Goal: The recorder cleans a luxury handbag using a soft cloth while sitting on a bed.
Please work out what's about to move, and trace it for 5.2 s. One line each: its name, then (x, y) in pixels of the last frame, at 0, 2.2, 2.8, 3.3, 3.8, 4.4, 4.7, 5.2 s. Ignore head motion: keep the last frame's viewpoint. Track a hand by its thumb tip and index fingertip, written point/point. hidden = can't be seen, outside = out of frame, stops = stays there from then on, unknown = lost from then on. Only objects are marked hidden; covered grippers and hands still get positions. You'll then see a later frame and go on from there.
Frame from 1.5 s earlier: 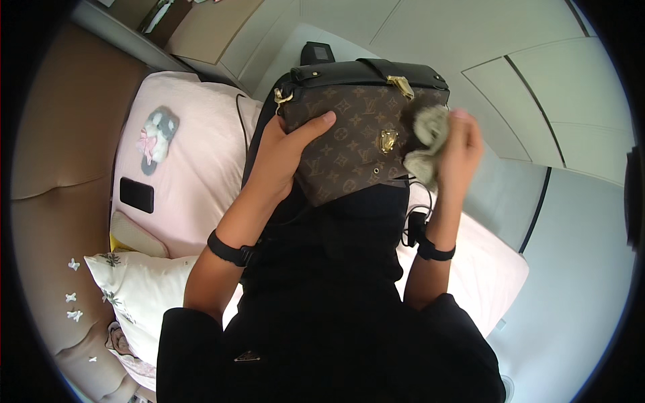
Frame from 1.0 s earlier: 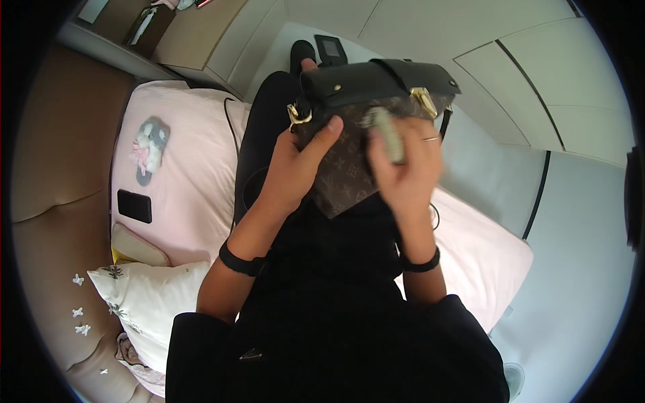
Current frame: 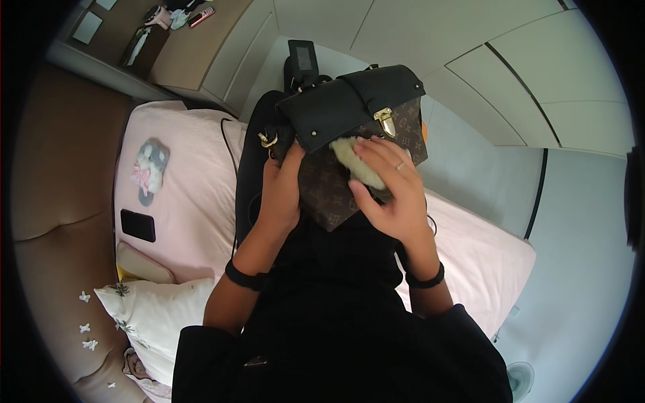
brown monogram handbag with black flap and strap: (350, 137) (362, 145) (360, 147) (357, 143) (356, 146) (358, 136) (350, 140) (370, 139)
pale green soft cloth: (359, 164) (373, 171) (377, 178) (415, 153) (397, 171) (349, 161) (349, 148) (386, 152)
left hand: (301, 137)/(318, 131) (318, 155)/(325, 142) (308, 155)/(317, 140) (297, 138)/(311, 129) (297, 135)/(312, 131) (300, 123)/(329, 125) (303, 125)/(328, 123) (357, 160)/(352, 131)
right hand: (361, 180)/(363, 154) (367, 164)/(376, 158) (373, 179)/(382, 178) (409, 153)/(410, 143) (395, 181)/(391, 167) (342, 163)/(343, 148) (344, 147)/(347, 132) (373, 133)/(383, 105)

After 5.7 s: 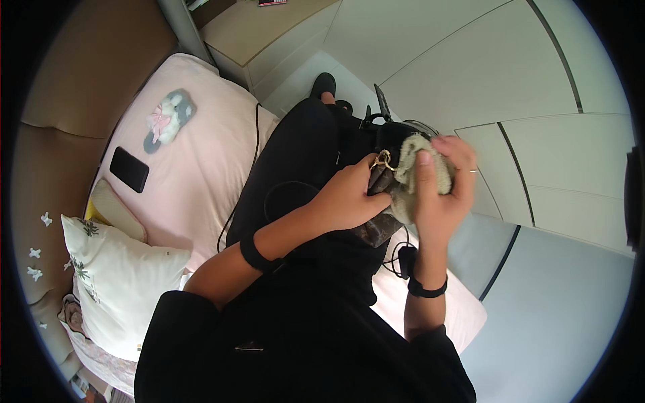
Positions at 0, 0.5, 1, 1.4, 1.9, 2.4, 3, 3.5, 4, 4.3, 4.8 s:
brown monogram handbag with black flap and strap: (398, 181) (403, 180) (425, 194) (426, 201) (415, 200) (412, 197) (396, 196) (394, 193) (376, 193) (368, 190) (386, 197)
pale green soft cloth: (418, 173) (403, 189) (424, 216) (411, 227) (385, 237) (379, 231) (464, 241) (432, 232) (439, 244) (438, 246) (443, 260)
left hand: (385, 194)/(382, 165) (391, 205)/(383, 178) (393, 220)/(399, 195) (375, 223)/(379, 200) (355, 222)/(375, 199) (370, 229)/(385, 193) (363, 197)/(365, 171) (342, 195)/(352, 169) (238, 155)/(262, 132) (400, 247)/(426, 202) (417, 239)/(425, 212)
right hand: (412, 158)/(424, 143) (396, 198)/(404, 183) (415, 224)/(431, 199) (394, 234)/(414, 201) (370, 235)/(386, 214) (369, 229)/(383, 210) (484, 213)/(479, 205) (425, 210)/(428, 198) (440, 232)/(448, 219) (438, 236)/(448, 218) (438, 250)/(458, 231)

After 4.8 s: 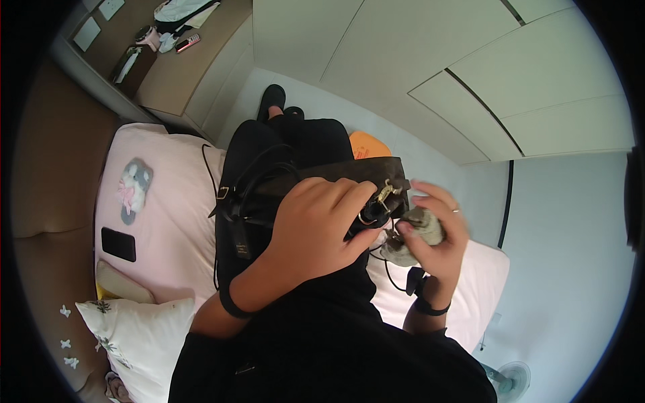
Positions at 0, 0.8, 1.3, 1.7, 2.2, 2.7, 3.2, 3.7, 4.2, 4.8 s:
brown monogram handbag with black flap and strap: (322, 193) (307, 188) (315, 193) (319, 200) (327, 203) (324, 201) (331, 199) (333, 210) (295, 229) (297, 232)
pale green soft cloth: (413, 234) (391, 207) (408, 211) (416, 226) (422, 229) (420, 232) (416, 212) (442, 219) (417, 229) (556, 279)
left hand: (374, 223)/(369, 194) (364, 238)/(363, 207) (374, 232)/(378, 200) (377, 241)/(380, 213) (382, 245)/(376, 230) (379, 245)/(366, 228) (361, 234)/(341, 208) (330, 250)/(326, 206) (388, 300)/(328, 310) (238, 218)/(213, 220)
right hand: (406, 224)/(418, 199) (387, 236)/(380, 172) (400, 222)/(402, 177) (409, 239)/(403, 197) (421, 246)/(413, 206) (420, 252)/(415, 208) (408, 218)/(414, 185) (428, 225)/(462, 169) (408, 237)/(427, 186) (486, 336)/(575, 247)

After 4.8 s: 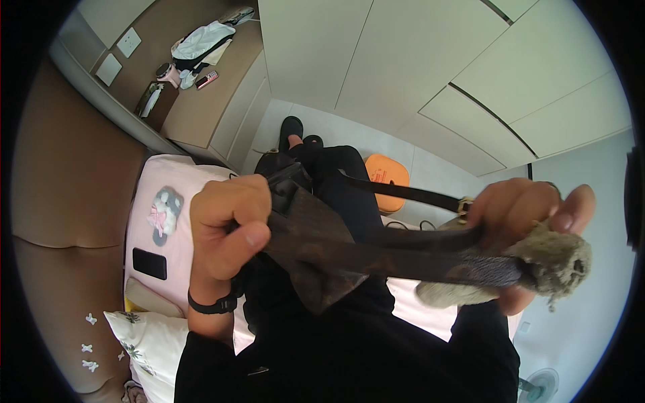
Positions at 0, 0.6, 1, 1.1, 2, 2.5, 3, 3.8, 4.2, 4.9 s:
brown monogram handbag with black flap and strap: (307, 240) (246, 237) (235, 238) (238, 239) (254, 218) (237, 203) (259, 205) (266, 206) (265, 208) (271, 206)
pale green soft cloth: (534, 264) (358, 237) (331, 208) (337, 203) (442, 270) (334, 221) (348, 212) (319, 231) (335, 218) (402, 196)
left hand: (262, 229)/(243, 233) (336, 273)/(311, 275) (342, 254)/(313, 265) (348, 257)/(318, 267) (329, 246)/(302, 247) (300, 241)/(278, 231) (286, 261)/(278, 249) (297, 256)/(302, 235) (308, 250)/(311, 229) (299, 256)/(297, 249)
right hand: (475, 324)/(547, 230) (342, 272)/(343, 219) (314, 233)/(344, 197) (314, 214)/(353, 194) (402, 312)/(467, 255) (308, 253)/(305, 188) (382, 174)/(324, 163) (300, 238)/(294, 215) (323, 198)/(316, 191) (432, 164)/(404, 146)

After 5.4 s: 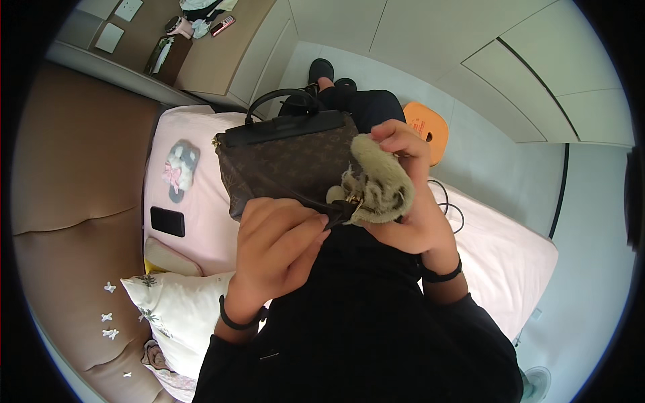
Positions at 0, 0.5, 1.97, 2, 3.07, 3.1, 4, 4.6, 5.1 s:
brown monogram handbag with black flap and strap: (287, 163) (282, 161) (267, 195) (269, 196) (286, 175) (284, 177) (287, 180) (293, 186) (339, 163)
pale green soft cloth: (376, 183) (342, 193) (468, 259) (461, 257) (406, 205) (400, 207) (459, 145) (533, 263) (508, 308)
left hand: (320, 230)/(324, 222) (302, 222)/(297, 209) (396, 295)/(398, 260) (408, 298)/(405, 260) (346, 224)/(342, 183) (357, 227)/(354, 187) (322, 256)/(291, 260) (314, 262)/(317, 217) (299, 175)/(309, 128)
right hand: (369, 216)/(386, 141) (338, 213)/(333, 169) (457, 280)/(470, 237) (440, 275)/(452, 232) (398, 218)/(402, 184) (391, 223)/(396, 189) (455, 158)/(468, 133) (533, 282)/(548, 250) (514, 346)/(544, 307)

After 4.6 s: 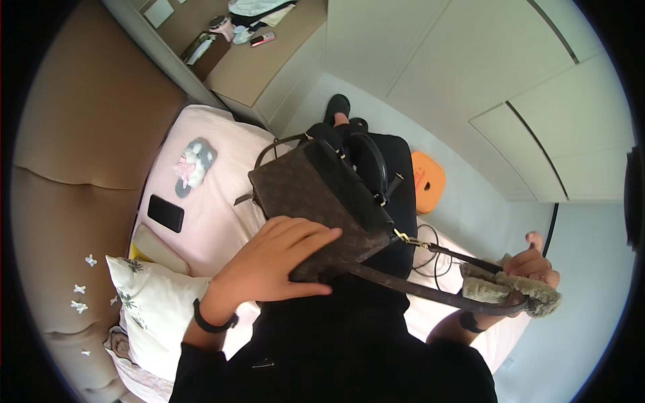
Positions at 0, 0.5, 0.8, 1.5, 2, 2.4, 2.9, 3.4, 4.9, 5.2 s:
brown monogram handbag with black flap and strap: (321, 204) (362, 192) (366, 179) (357, 178) (359, 170) (365, 164) (361, 167) (356, 166) (367, 177) (359, 170)
pale green soft cloth: (514, 290) (492, 327) (455, 313) (407, 275) (396, 213) (381, 243) (369, 241) (371, 221) (393, 244) (413, 258)
left hand: (320, 277)/(333, 236) (312, 198)/(334, 157) (338, 165)/(342, 132) (382, 314)/(356, 308) (353, 330)/(301, 322) (290, 298)/(273, 297) (373, 278)/(361, 276) (383, 294)/(353, 296) (382, 284)/(352, 286) (385, 297)/(349, 296)
right hand: (514, 304)/(527, 281) (497, 359)/(523, 326) (449, 341)/(475, 304) (373, 291)/(400, 251) (384, 222)/(394, 197) (369, 245)/(378, 228) (364, 242)/(372, 231) (375, 230)/(373, 209) (384, 248)/(388, 237) (413, 251)/(406, 233)

